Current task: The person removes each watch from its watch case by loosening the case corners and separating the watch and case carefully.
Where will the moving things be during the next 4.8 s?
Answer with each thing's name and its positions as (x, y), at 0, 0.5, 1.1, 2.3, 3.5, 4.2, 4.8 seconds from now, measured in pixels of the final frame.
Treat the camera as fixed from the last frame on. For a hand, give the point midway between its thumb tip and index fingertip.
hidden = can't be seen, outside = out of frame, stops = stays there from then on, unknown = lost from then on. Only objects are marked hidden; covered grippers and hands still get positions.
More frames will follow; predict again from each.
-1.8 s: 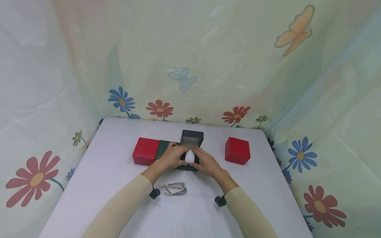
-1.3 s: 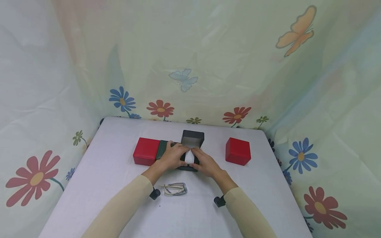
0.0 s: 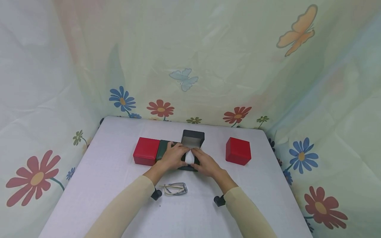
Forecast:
left hand: (198, 157) (198, 157) (197, 157) (197, 157) (192, 138) (194, 132) (194, 133)
right hand: (199, 157) (199, 157) (199, 157) (198, 157) (212, 146) (209, 133) (206, 135)

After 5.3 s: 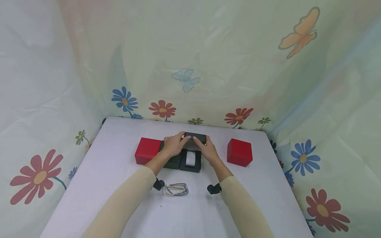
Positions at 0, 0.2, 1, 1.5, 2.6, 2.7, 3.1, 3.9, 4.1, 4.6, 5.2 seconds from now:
left hand: (196, 135) (196, 136) (196, 138) (196, 139) (196, 143) (196, 143) (196, 144) (195, 146) (196, 148) (195, 149) (195, 152)
right hand: (206, 137) (206, 137) (204, 140) (204, 141) (204, 144) (204, 144) (204, 145) (203, 147) (203, 148) (203, 150) (203, 153)

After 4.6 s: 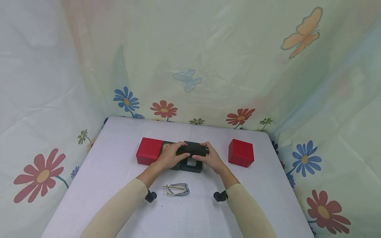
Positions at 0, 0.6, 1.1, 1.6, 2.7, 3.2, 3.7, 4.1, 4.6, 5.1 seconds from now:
left hand: (197, 150) (196, 152) (196, 153) (196, 156) (195, 160) (195, 161) (195, 162) (194, 160) stops
right hand: (204, 151) (204, 153) (204, 154) (204, 156) (204, 158) (203, 159) (203, 157) (194, 158) stops

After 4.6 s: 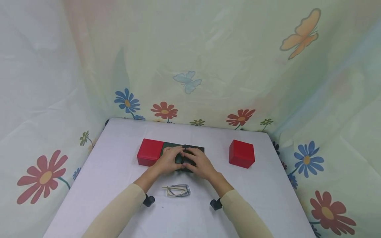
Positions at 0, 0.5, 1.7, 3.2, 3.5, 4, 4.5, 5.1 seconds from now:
black watch box: (192, 157) (197, 156) (217, 151) (222, 152) stops
dark green watch box: (172, 152) (172, 152) (172, 152) (170, 155) (171, 156) (176, 155) (183, 156) (183, 156)
left hand: (193, 162) (192, 161) (193, 161) (178, 159) (177, 158) (181, 158) (185, 160) (186, 157)
right hand: (192, 159) (194, 159) (215, 152) (182, 158) (181, 158) (186, 158) (193, 159) (193, 159)

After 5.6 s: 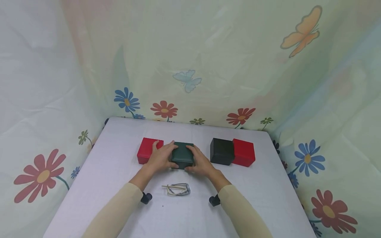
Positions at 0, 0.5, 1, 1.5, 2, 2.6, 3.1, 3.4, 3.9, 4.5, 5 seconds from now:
left hand: (187, 156) (186, 155) (187, 155) (187, 153) (187, 147) (186, 139) (186, 136) (186, 136) (186, 136) (184, 143) (190, 156)

